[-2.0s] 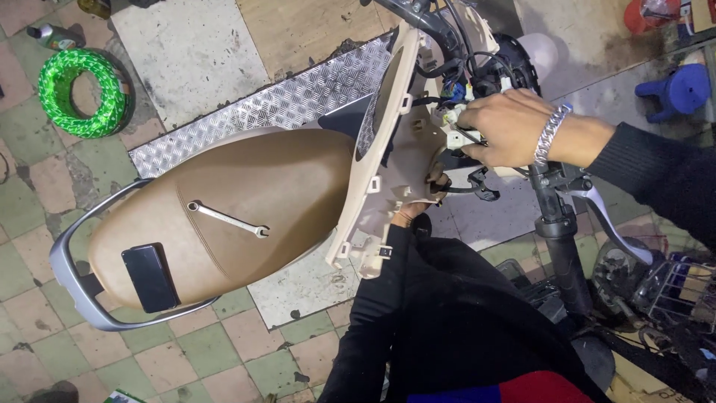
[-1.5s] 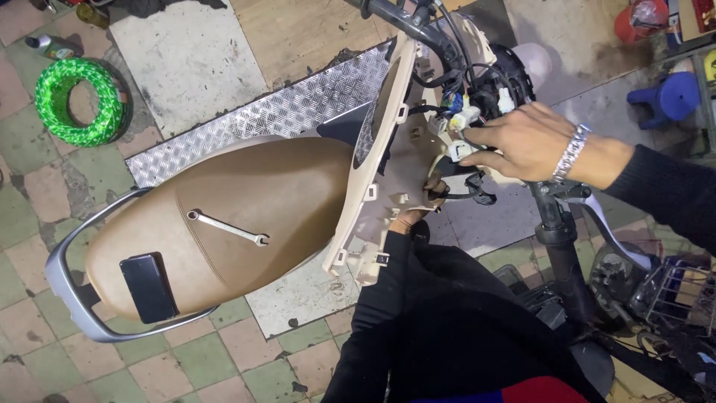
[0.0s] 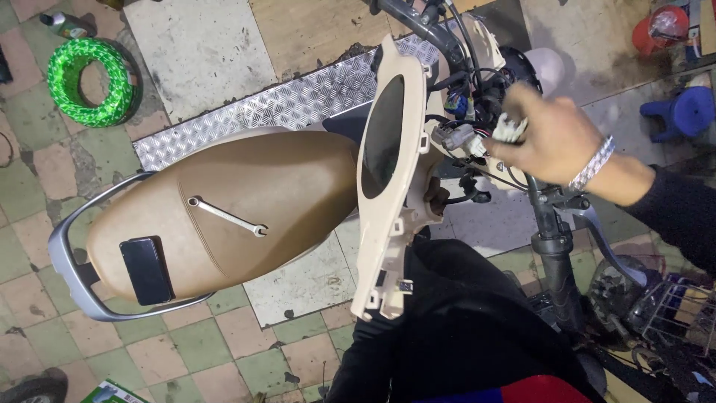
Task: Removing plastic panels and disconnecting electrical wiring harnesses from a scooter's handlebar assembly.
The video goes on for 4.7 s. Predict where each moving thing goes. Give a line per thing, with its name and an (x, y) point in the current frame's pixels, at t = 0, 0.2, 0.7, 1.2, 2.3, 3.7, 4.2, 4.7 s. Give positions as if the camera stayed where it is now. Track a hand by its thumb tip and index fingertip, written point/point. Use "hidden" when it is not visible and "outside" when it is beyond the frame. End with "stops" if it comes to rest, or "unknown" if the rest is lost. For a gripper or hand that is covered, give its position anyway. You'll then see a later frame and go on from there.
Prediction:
beige handlebar cover with display: (394, 174) (414, 178) (474, 75) (472, 77) (485, 119) (485, 119) (485, 119) hidden
black switch housing with cable and white plug: (474, 189) hidden hidden hidden (540, 241) (431, 335) (438, 353) (444, 371)
long screwdriver with yellow and black handle: hidden hidden hidden (408, 161) (408, 241) (280, 398) (285, 396) (300, 402)
white wiring harness socket connector: (509, 128) (555, 96) hidden hidden hidden hidden hidden hidden
left hand: (394, 184)/(409, 173) (399, 184)/(410, 172) (506, 122)/(484, 127) (440, 144)/(452, 145) (407, 223)/(430, 227) (319, 382)/(321, 374) (324, 383)/(325, 374) (340, 392)/(341, 381)
right hand: (488, 147)/(509, 116) (529, 113)/(532, 75) (586, 76)/(566, 62) (597, 143)/(590, 119) (531, 247)/(515, 249) (447, 355)/(399, 326) (458, 382)/(408, 350) (459, 384)/(425, 371)

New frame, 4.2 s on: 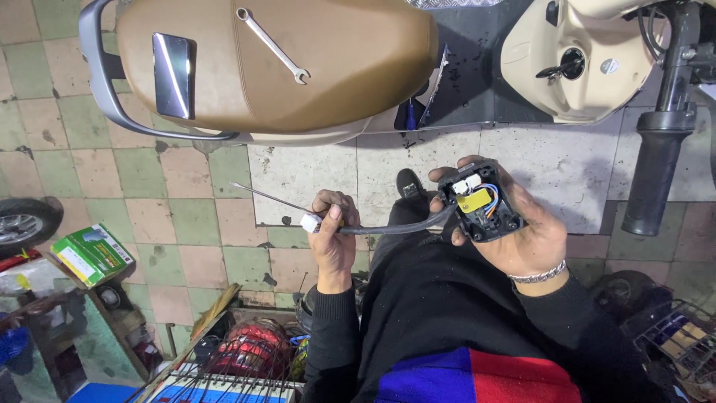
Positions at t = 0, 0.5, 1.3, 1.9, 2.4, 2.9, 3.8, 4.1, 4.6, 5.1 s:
black switch housing with cable and white plug: (479, 201) (476, 227) (449, 214) (462, 218) (464, 221) (463, 220) (466, 223) (463, 221) (462, 218) (465, 213)
long screwdriver with yellow and black handle: (293, 207) (308, 215) (338, 206) (361, 202) (366, 199) (365, 198) (368, 200) (365, 200) stops
left hand: (338, 208)/(339, 205) (353, 220)/(354, 216) (410, 212)/(405, 208) (421, 214)/(417, 216) (419, 213)/(414, 218) (419, 211)/(413, 215) (422, 216)/(418, 218) (421, 214)/(416, 216) (422, 212)/(417, 213) (419, 208)/(414, 212)
right hand: (517, 198)/(464, 161) (499, 228)/(468, 198) (468, 250)/(452, 201) (469, 194)/(448, 186) (460, 191)/(446, 188) (464, 184)/(448, 184) (462, 188)/(449, 188) (462, 186)/(446, 189) (462, 181)/(447, 186) (470, 181)/(449, 184)

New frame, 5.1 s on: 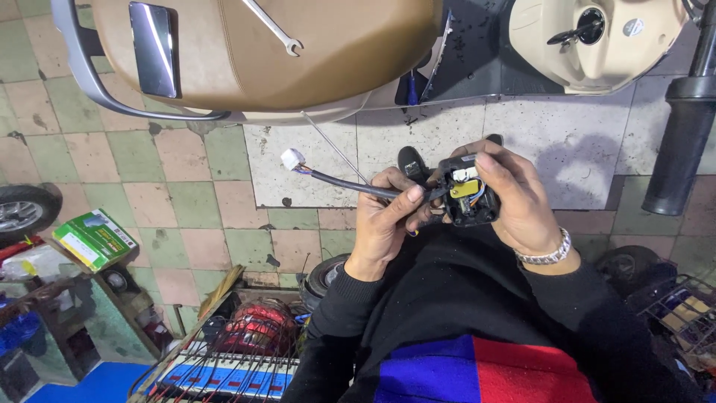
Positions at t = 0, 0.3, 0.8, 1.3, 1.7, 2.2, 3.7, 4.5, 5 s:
black switch housing with cable and white plug: (469, 191) (472, 192) (470, 201) (467, 202) (462, 202) (463, 203) (467, 203) (474, 200) (521, 194)
long screwdriver with yellow and black handle: (359, 174) (355, 174) (356, 182) (350, 185) (347, 186) (348, 186) (347, 184) (360, 188) (334, 156)
left hand: (419, 187)/(414, 191) (416, 189)/(412, 191) (418, 199)/(411, 199) (414, 201)/(408, 204) (411, 198)/(404, 201) (411, 199)/(406, 203) (415, 199)/(410, 203) (416, 199)/(407, 204) (376, 189)/(378, 173)
right hand: (475, 155)/(452, 160) (468, 188)/(459, 164) (458, 201)/(460, 169) (445, 208)/(449, 179) (447, 210)/(453, 176) (446, 207)/(449, 176) (444, 206)/(448, 185) (459, 197)/(455, 180) (528, 181)/(508, 173)

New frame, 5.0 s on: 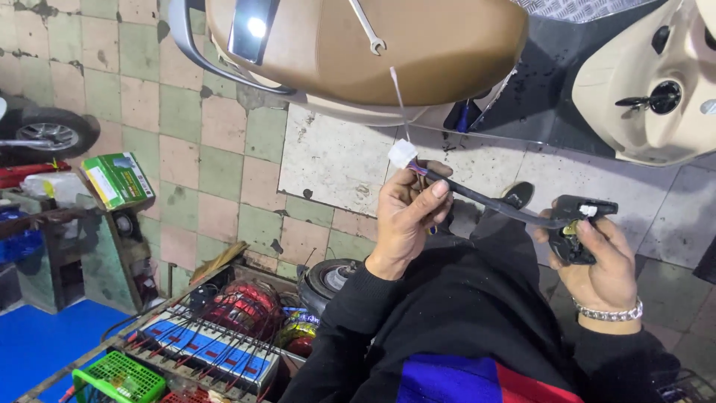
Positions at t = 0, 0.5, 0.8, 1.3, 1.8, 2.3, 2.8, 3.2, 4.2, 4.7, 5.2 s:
beige handlebar cover with display: hidden hidden hidden outside outside outside outside outside outside outside (586, 56)
black switch housing with cable and white plug: (580, 229) (584, 239) (495, 227) hidden hidden hidden hidden hidden hidden hidden outside
long screwdriver with yellow and black handle: (411, 146) (403, 158) (396, 168) (426, 179) (439, 201) (462, 170) (648, 317) outside outside outside (643, 141)
left hand: (444, 186)/(447, 173) (445, 182)/(450, 177) (461, 188)/(453, 177) (484, 209)/(460, 209) (499, 198)/(497, 183) (523, 195)/(520, 198) outside outside outside outside (673, 124)/(668, 95)
right hand: (581, 222)/(560, 210) (585, 240)/(572, 210) (555, 216)/(555, 193) (492, 184)/(493, 153) (510, 184)/(520, 157) (542, 192)/(554, 168) outside outside outside outside outside

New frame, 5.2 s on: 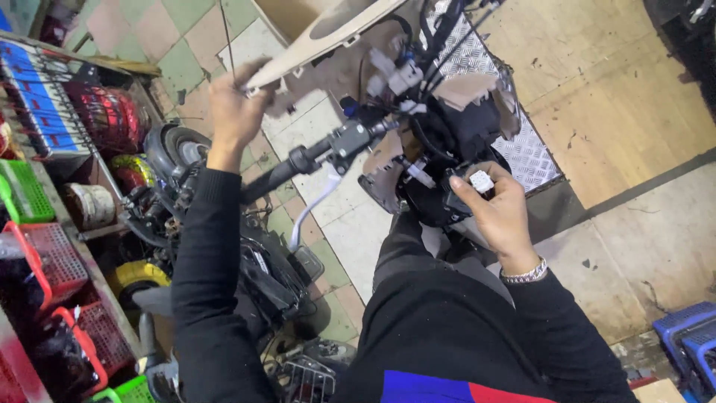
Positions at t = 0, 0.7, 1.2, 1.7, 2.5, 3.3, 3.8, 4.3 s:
beige handlebar cover with display: (336, 56) (365, 36) (360, 32) (344, 20) stops
long screwdriver with yellow and black handle: (232, 62) (278, 62) (285, 55) (325, 63) (405, 86) (406, 98) (395, 85) (381, 70)
white wiring harness socket connector: (405, 77) (400, 77) (380, 100) (416, 89) (406, 101) (406, 114) (401, 108) (383, 107)
left hand: (273, 82)/(272, 58) (293, 76)/(292, 64) (296, 69)/(292, 57) (340, 71)/(341, 62) (401, 112)/(409, 90) (398, 125)/(406, 103) (391, 116)/(405, 97) (377, 112)/(399, 92)
right hand: (456, 177)/(467, 184) (394, 92)/(415, 68) (375, 111)/(387, 89) (416, 94)/(428, 90) (440, 122)/(444, 102) (424, 138)/(435, 114) (439, 126)/(426, 119) (421, 125)/(410, 113)

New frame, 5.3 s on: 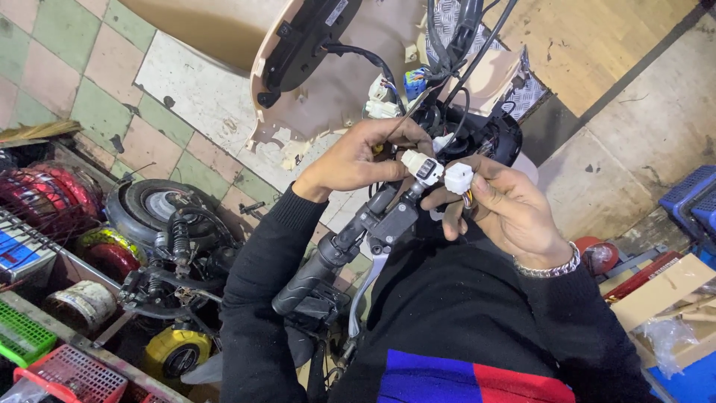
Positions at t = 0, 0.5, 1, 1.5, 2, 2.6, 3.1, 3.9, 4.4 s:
long screwdriver with yellow and black handle: (397, 125) (399, 131) (407, 135) (405, 136) (418, 110) (421, 111) (396, 125) (398, 122) (397, 108)
white wiring harness socket connector: (422, 167) (431, 168) (439, 173) (440, 171) (440, 142) (447, 149) (436, 169) (443, 155) (440, 152)
left hand: (411, 177)/(432, 147) (424, 184)/(438, 146) (433, 191)/(440, 152) (433, 187)/(440, 149) (429, 139)/(436, 143) (444, 136)/(439, 150) (426, 178)/(443, 152) (442, 170)/(452, 136) (440, 164)/(449, 129)
right hand: (475, 181)/(448, 176) (485, 183)/(458, 171) (495, 189)/(478, 166) (488, 195)/(478, 167) (480, 165)/(503, 130) (464, 165)/(480, 142) (466, 200)/(463, 159) (458, 247)/(448, 238) (471, 282)/(455, 278)

